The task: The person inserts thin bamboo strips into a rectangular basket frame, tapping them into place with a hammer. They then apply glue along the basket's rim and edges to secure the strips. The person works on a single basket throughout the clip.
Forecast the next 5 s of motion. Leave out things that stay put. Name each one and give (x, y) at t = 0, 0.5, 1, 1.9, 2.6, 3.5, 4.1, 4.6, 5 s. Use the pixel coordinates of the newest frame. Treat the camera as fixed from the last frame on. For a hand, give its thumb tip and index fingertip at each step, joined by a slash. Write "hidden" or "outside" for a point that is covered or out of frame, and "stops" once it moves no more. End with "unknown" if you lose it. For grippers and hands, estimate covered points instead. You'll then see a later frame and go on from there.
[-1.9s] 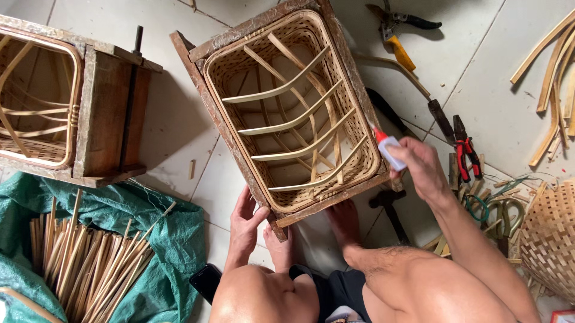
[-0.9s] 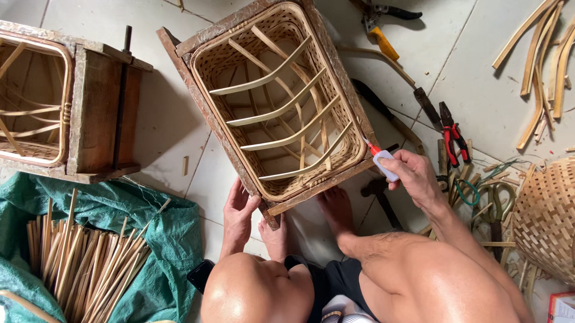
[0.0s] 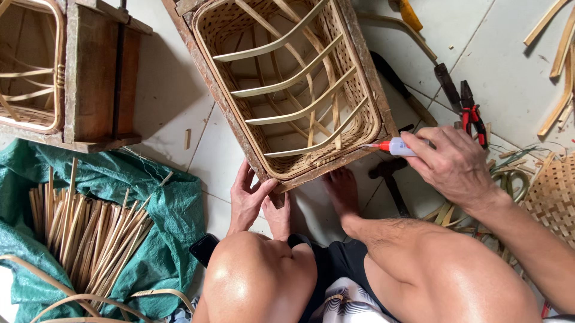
small glue bottle with red cap: (398, 146) (391, 151) (378, 156) (342, 163) (321, 172) (283, 152) (254, 139) (234, 110) (237, 114)
right hand: (407, 158)/(406, 135) (401, 165)/(397, 141) (387, 168)/(383, 144) (356, 172)/(345, 152) (334, 179)/(328, 164) (297, 145)/(280, 135) (265, 129)/(247, 127) (241, 93)/(223, 96) (243, 101)/(229, 101)

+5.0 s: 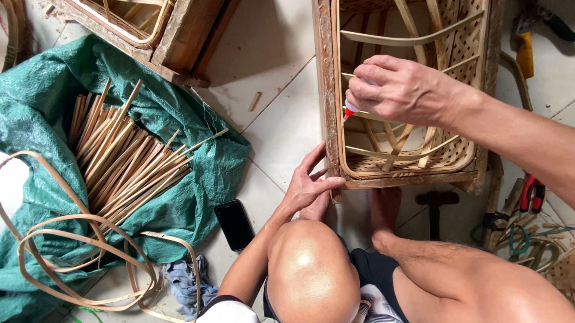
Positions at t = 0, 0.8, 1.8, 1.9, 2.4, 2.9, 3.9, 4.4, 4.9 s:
small glue bottle with red cap: (353, 105) (360, 49) outside outside outside outside outside outside (513, 46)
right hand: (367, 96)/(354, 90) (374, 31)/(357, 27) outside outside outside outside outside (538, 0)/outside (521, 39)/(500, 54)

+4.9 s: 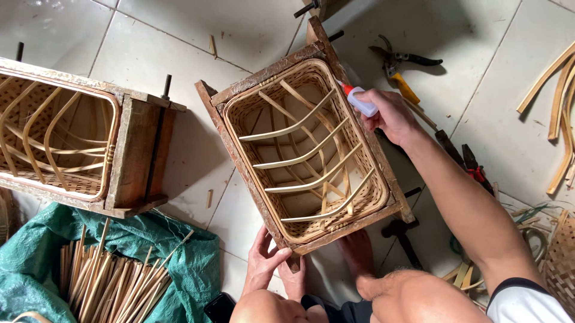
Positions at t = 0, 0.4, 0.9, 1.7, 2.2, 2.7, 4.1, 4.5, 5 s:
small glue bottle with red cap: (361, 100) (370, 122) (373, 139) (395, 181) (386, 179) (338, 65) (302, 71) (311, 78) (511, 145)
left hand: (289, 251)/(273, 218) (289, 251)/(273, 218) (288, 253)/(272, 219) (286, 254)/(270, 221) (286, 252)/(271, 220) (286, 256)/(272, 221) (281, 259)/(267, 223) (284, 259)/(273, 224) (238, 235)/(233, 226)
right hand: (361, 96)/(359, 107) (370, 118)/(368, 126) (374, 139)/(373, 145) (396, 181)/(393, 186) (385, 184)/(387, 182) (342, 75)/(343, 56) (309, 70)/(307, 64) (318, 84)/(314, 71) (497, 150)/(508, 147)

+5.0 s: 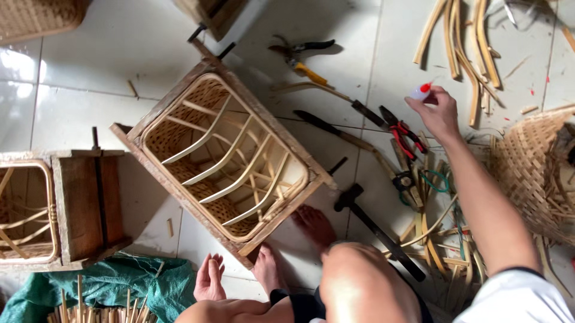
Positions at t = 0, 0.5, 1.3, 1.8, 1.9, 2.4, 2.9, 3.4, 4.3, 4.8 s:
small glue bottle with red cap: (421, 92) (427, 90) (427, 90) (427, 90) (427, 90) (427, 90) (427, 90) (427, 90) (305, 208) (299, 214)
black hammer: (373, 226) (373, 226) (381, 179) (134, 103) (133, 101) (246, 92) (367, 213) (366, 224) stops
left hand: (206, 260)/(201, 252) (213, 270)/(212, 264) (227, 246)/(212, 227) (227, 240)/(211, 223) (228, 241)/(211, 223) (232, 247)/(199, 241) (265, 257)/(248, 243) (259, 255)/(244, 239) (256, 251)/(251, 239) (259, 263)/(214, 248)
right hand: (410, 101)/(420, 95) (428, 112)/(440, 110) (382, 191)/(390, 202) (153, 100)/(169, 105) (152, 101)/(169, 103) (265, 98)/(266, 98) (367, 220)/(370, 210) (422, 92)/(446, 82) (318, 217)/(300, 200) (312, 220)/(294, 206)

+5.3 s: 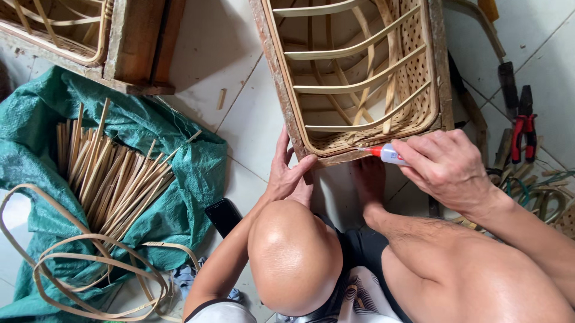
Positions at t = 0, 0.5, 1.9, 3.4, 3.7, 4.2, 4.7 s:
small glue bottle with red cap: (389, 153) (372, 157) (510, 121) hidden hidden hidden hidden
woven basket in dark wooden mold: (354, 52) (354, 52) (354, 52) (354, 52) (354, 52) (354, 52) (373, 43)
woven basket in pale wooden mold: (79, 25) (79, 25) (79, 25) (79, 25) (79, 25) (79, 25) outside
left hand: (313, 159)/(289, 121) (313, 157)/(290, 119) (307, 151)/(294, 121) (247, 164)/(246, 156) (192, 156)/(176, 151) (96, 59)/(66, 78) (106, 47)/(76, 46)
right hand: (404, 166)/(397, 143) (386, 169)/(377, 145) (496, 133)/(516, 110) unknown

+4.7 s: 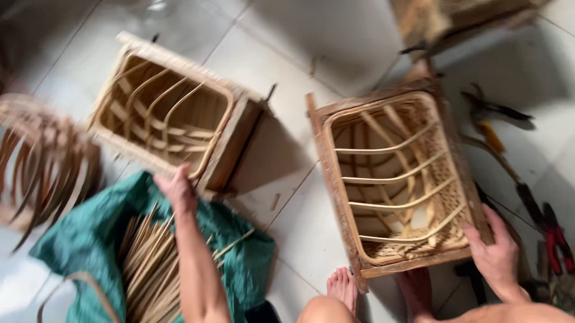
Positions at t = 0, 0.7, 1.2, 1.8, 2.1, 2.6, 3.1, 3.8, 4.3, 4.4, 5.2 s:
woven basket in dark wooden mold: (400, 179) (386, 174) (374, 184) (371, 176) (390, 183) (403, 181) (397, 185) (341, 176) (328, 197) (323, 201) (314, 211)
woven basket in pale wooden mold: (171, 115) (197, 44) (212, 41) stops
left hand: (186, 164)/(163, 162) (205, 94)/(172, 98) (260, 212)/(255, 199) (225, 208)/(214, 198) (212, 216)/(197, 211) (276, 169)/(261, 153) (353, 127)/(337, 119) (265, 191)/(251, 192) (247, 218)/(233, 222) (243, 221)/(229, 223) (240, 238)/(225, 237)
right hand: (466, 226)/(485, 208) (454, 227)/(471, 214) (450, 232)/(465, 222) (444, 216)/(448, 214) (448, 225)/(464, 208) (443, 227)/(461, 209) (455, 223)/(472, 207) (434, 213)/(433, 203) (407, 222)/(393, 220) (401, 226)/(391, 228) (395, 228)/(393, 237)

